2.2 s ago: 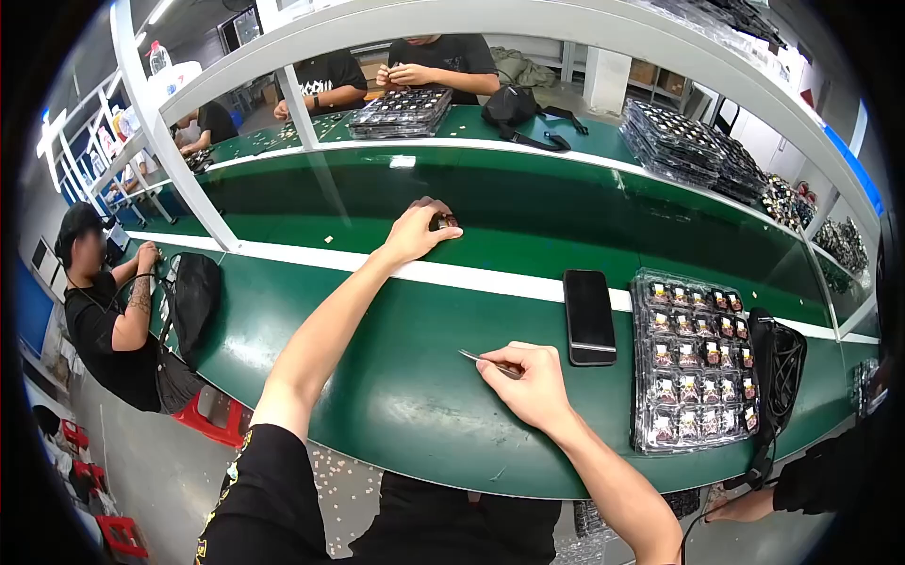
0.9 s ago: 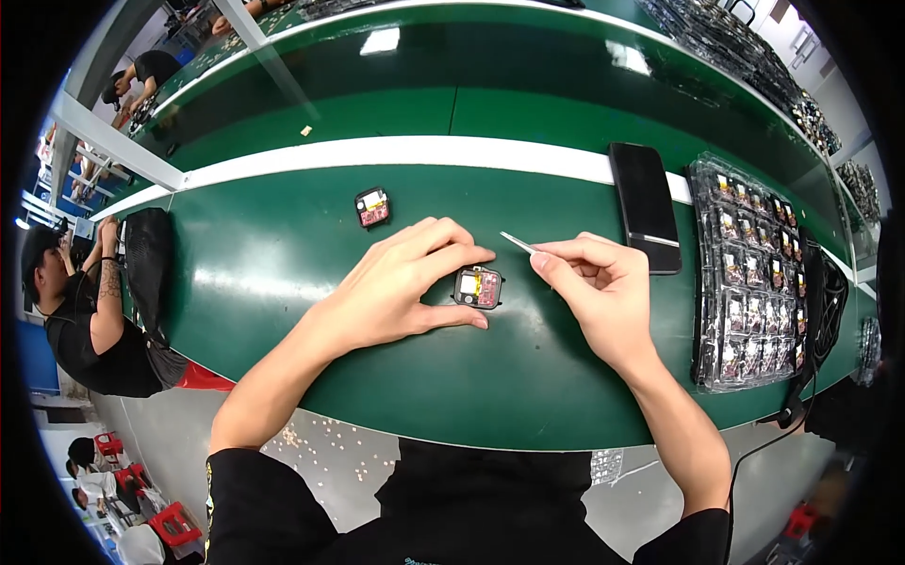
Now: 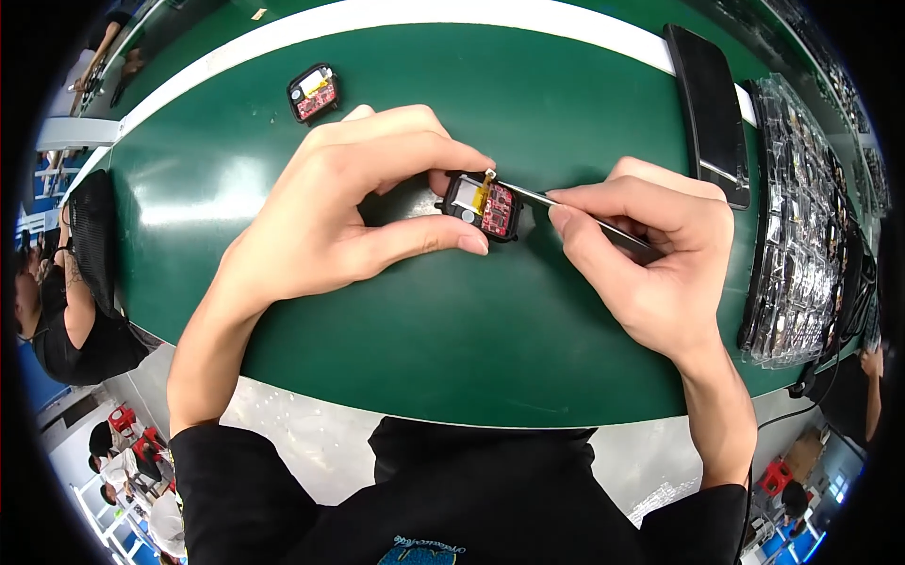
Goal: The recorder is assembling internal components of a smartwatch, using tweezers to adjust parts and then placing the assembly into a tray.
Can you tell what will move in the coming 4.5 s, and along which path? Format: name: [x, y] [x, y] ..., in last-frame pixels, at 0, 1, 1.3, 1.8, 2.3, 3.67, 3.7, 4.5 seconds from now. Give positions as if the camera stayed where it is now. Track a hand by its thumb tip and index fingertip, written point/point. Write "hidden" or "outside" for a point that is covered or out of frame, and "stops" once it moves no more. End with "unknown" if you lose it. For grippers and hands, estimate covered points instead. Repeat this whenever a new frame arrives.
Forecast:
metal tweezers: [573, 216] [571, 218] [561, 210] [559, 215] [563, 219] [522, 158] [527, 159] [529, 162]
open black smartwatch case: [482, 206] [483, 197] [475, 202] [471, 210] [472, 213] [853, 264] [851, 260] [858, 280]
left hand: [457, 249]/[486, 165] [449, 242]/[473, 157] [445, 248]/[468, 157] [448, 263]/[468, 165] [454, 257]/[467, 180] [825, 279]/[845, 240] [834, 274]/[850, 240] [743, 81]/[783, 77]
right hand: [572, 215]/[566, 208] [562, 216]/[555, 187] [556, 213]/[546, 188] [558, 220]/[545, 200] [552, 224]/[543, 208] [506, 165]/[510, 162] [508, 163]/[507, 156] [531, 169]/[519, 156]

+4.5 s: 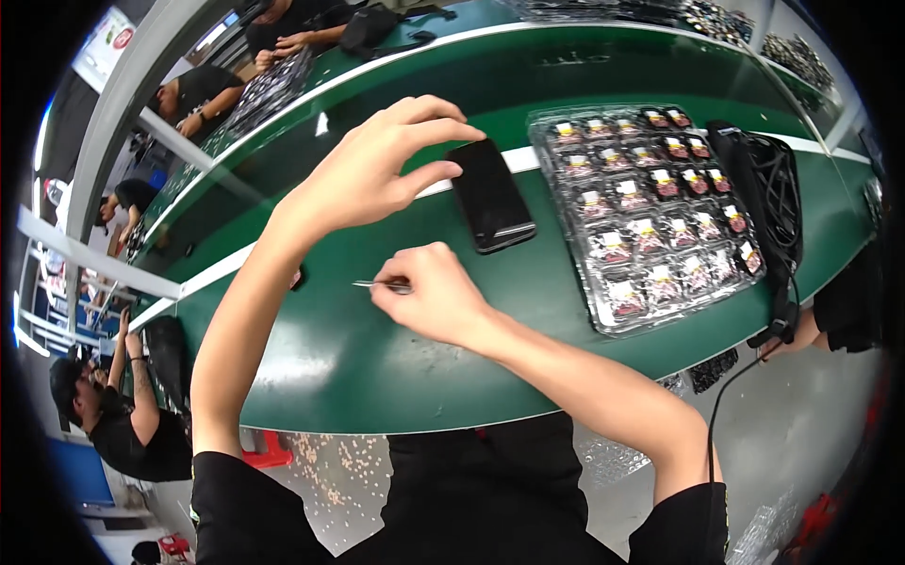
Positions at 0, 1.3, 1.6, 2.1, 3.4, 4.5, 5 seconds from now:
metal tweezers: [385, 285] [392, 284] [404, 298] [403, 298] [398, 299] [400, 303] [400, 274]
open black smartwatch case: [296, 278] [373, 310] stops
left hand: [449, 171]/[476, 137] [368, 337]/[369, 292] [364, 335]/[368, 294] [361, 336]/[365, 289] [350, 333]/[359, 292] [354, 338]/[360, 299] [366, 343]/[363, 297]
right hand: [382, 289]/[383, 284] [400, 289]/[393, 282] [404, 298]/[400, 296] [403, 300]/[396, 295] [398, 302]/[391, 295] [398, 304]/[391, 298] [395, 279]/[394, 274]

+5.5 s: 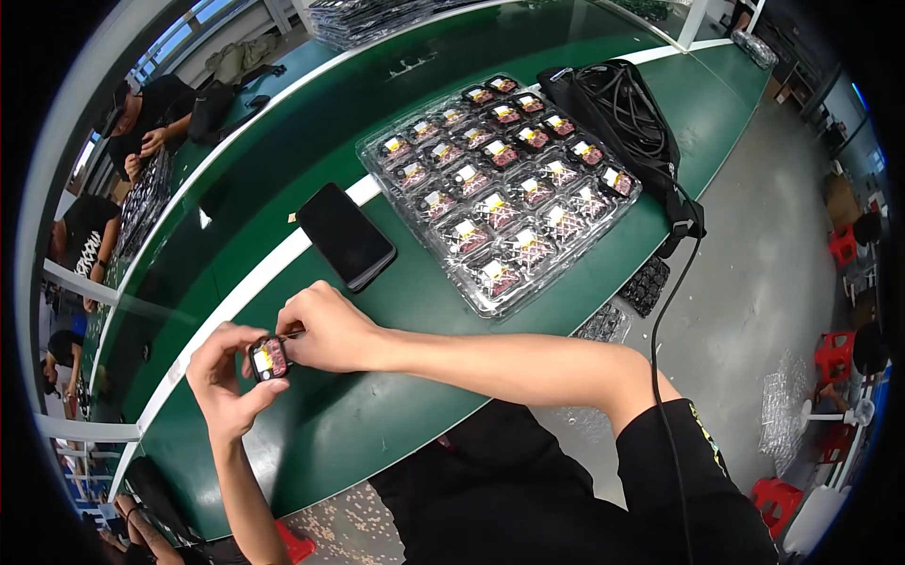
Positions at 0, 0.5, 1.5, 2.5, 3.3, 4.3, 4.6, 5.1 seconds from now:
metal tweezers: [290, 335] [296, 336] [309, 339] [304, 324] [296, 338] [315, 348] stops
open black smartwatch case: [269, 359] [553, 169] [564, 171] stops
open black smartwatch case: hidden hidden [161, 330] [270, 354] [290, 362] stops
left hand: [292, 381]/[265, 333] [559, 193]/[551, 151] [175, 320]/[155, 320] [293, 377]/[258, 322] [299, 389]/[279, 347] [302, 394]/[283, 353] stops
right hand: [289, 341]/[288, 334] [281, 348]/[284, 329] [305, 346]/[303, 339] [308, 327]/[305, 323] [305, 344]/[297, 337] [315, 352]/[307, 348] [315, 351]/[304, 347] [313, 351]/[297, 347]

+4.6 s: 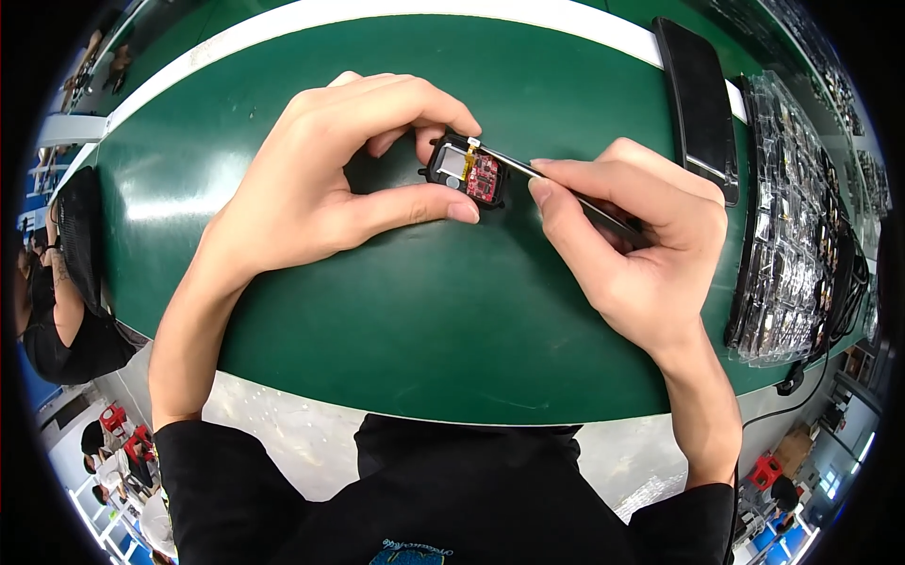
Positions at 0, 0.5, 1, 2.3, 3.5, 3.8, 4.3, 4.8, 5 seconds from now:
metal tweezers: [559, 189] [558, 192] [553, 198] [545, 196] [579, 155] [534, 135] [487, 151] [502, 163] [508, 167]
open black smartwatch case: [467, 169] [472, 169] [456, 185] [456, 185] [456, 183] [373, 120] [837, 322] [809, 342] [812, 342]
left hand: [443, 222]/[468, 134] [449, 212]/[466, 135] [431, 235]/[459, 154] [441, 231]/[463, 161] [435, 231]/[463, 151] [378, 167]/[374, 93] [803, 328]/[837, 278] [794, 340]/[812, 328] [799, 313]/[820, 316]
right hand: [549, 189]/[542, 168] [544, 185]/[534, 158] [541, 199]/[534, 178] [534, 200]/[525, 183] [568, 157]/[565, 144] [538, 145]/[531, 134] [483, 157]/[493, 148] [482, 200]/[480, 170] [449, 176]/[462, 142]

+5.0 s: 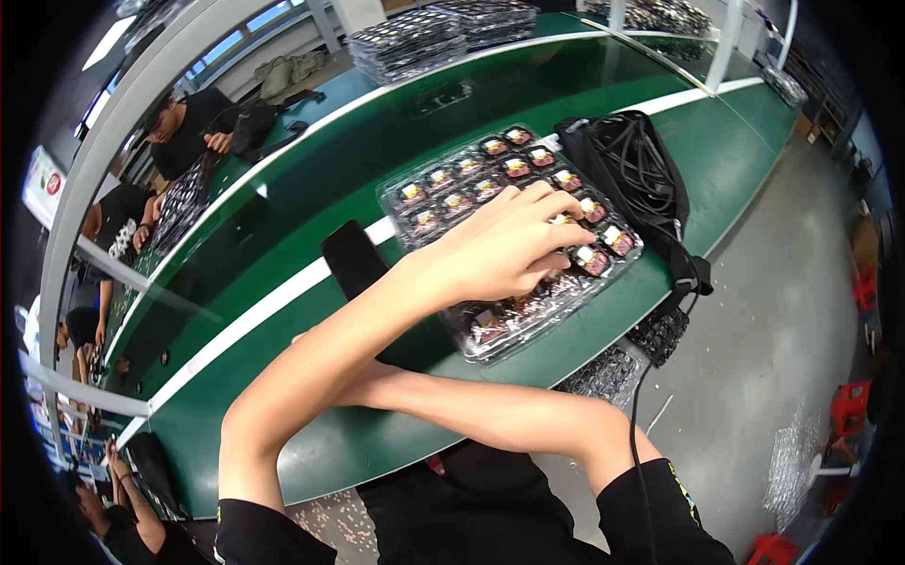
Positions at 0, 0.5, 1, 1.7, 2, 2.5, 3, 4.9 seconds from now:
metal tweezers: [311, 370] [320, 371] [325, 367] [313, 341] [311, 342] [309, 342] [326, 368] [324, 374]
open black smartwatch case: hidden [164, 357] [171, 349] [251, 376] [251, 375] [256, 378] [267, 384] [267, 392]
left hand: [555, 269]/[585, 239] [252, 291]/[243, 271] [186, 339]/[173, 340] [294, 379]/[280, 340] [311, 394]/[286, 339] [304, 391]/[288, 356] [306, 404]/[299, 366] [299, 407]/[295, 377]
right hand: [286, 386]/[290, 371] [315, 376]/[316, 369] [320, 372]/[319, 364] [316, 347]/[315, 342] [315, 348]/[312, 343] [316, 348]/[311, 342] [327, 369]/[324, 368] [323, 376]/[319, 372]

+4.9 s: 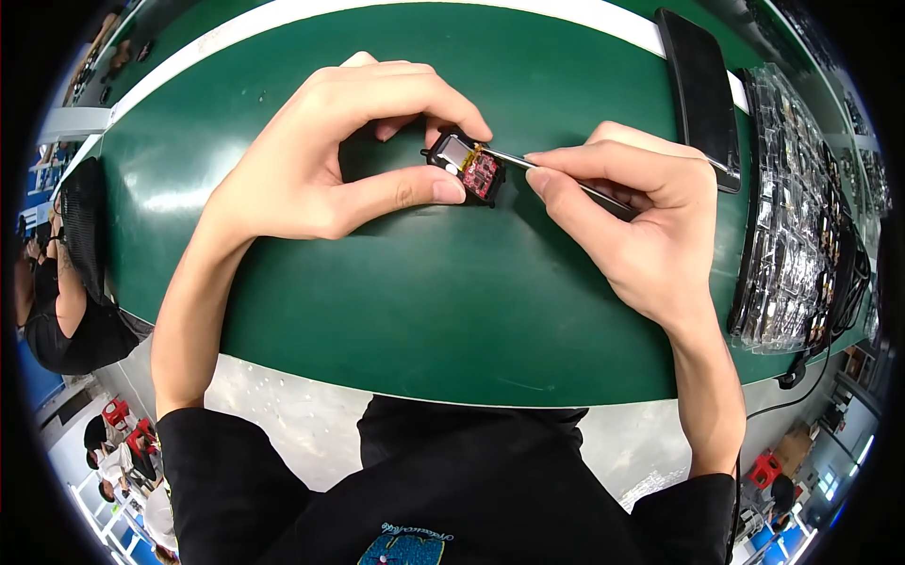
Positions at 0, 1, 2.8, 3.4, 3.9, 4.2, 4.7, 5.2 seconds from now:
metal tweezers: [557, 179] [551, 110] [555, 128] [566, 132] [587, 89] [575, 105] [569, 113] [567, 174]
open black smartwatch case: [465, 167] [439, 156] [855, 168] [855, 168] hidden hidden hidden hidden
open black smartwatch case: hidden hidden [180, 29] [198, 15] [470, 103] [470, 119] [464, 124] [477, 156]
left hand: [440, 202]/[474, 140] [404, 192]/[408, 125] outside [223, 5]/[201, 1] [467, 158]/[516, 41] [452, 163]/[511, 56] [441, 170]/[477, 90] [449, 202]/[486, 125]
right hand: [551, 182]/[545, 168] [548, 114]/[545, 113] [542, 131]/[540, 115] [553, 134]/[554, 118] [594, 103]/[584, 95] [585, 126]/[575, 109] [584, 137]/[575, 115] [564, 174]/[557, 162]

